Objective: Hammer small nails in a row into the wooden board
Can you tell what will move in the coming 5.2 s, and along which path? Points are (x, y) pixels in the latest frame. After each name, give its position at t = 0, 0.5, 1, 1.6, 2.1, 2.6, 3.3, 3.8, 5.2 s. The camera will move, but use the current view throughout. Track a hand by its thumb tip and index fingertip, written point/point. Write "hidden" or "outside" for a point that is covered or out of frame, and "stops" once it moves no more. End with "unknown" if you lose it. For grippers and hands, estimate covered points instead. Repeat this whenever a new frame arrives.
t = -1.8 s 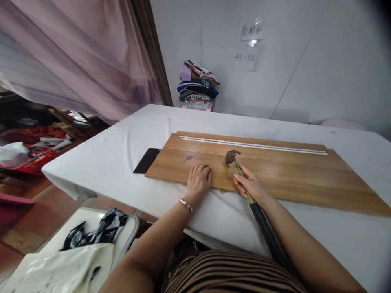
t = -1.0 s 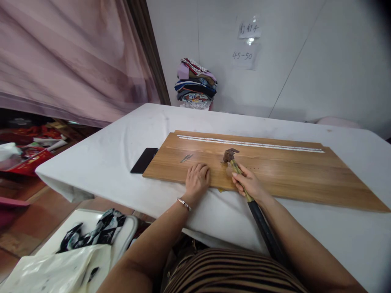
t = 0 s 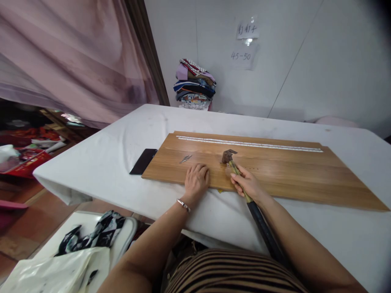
claw hammer with yellow and black handle: (248, 200) (248, 200) (249, 200) (249, 199) (250, 200) (252, 199) (249, 201) (248, 200) (258, 194)
left hand: (207, 171)/(210, 171) (208, 171)/(210, 171) (208, 171)/(210, 172) (188, 157)/(190, 157) (187, 156)/(188, 158) unknown
right hand: (229, 174)/(227, 163) (229, 174)/(228, 163) (229, 175)/(229, 164) (229, 175)/(228, 164) (232, 175)/(230, 163) (234, 174)/(231, 164) (229, 176)/(227, 164) (229, 175)/(227, 164) (246, 163)/(248, 167)

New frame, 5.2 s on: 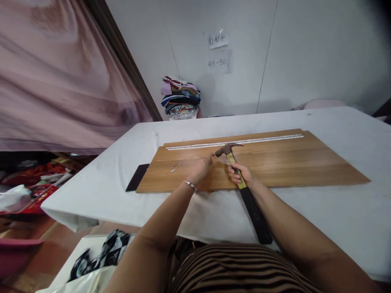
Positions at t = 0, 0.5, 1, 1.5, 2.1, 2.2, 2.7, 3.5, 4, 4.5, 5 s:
small metal nail: (213, 156) (215, 159) (212, 167) stops
left hand: (212, 164)/(214, 156) (213, 164)/(215, 153) (201, 165)/(200, 155) (198, 165)/(200, 167) stops
right hand: (228, 162)/(232, 165) (227, 164)/(231, 165) (225, 163)/(229, 166) (219, 170)/(221, 170) (219, 171)/(222, 171) (219, 171)/(221, 171) (219, 170)/(219, 167) (219, 171)/(219, 168) stops

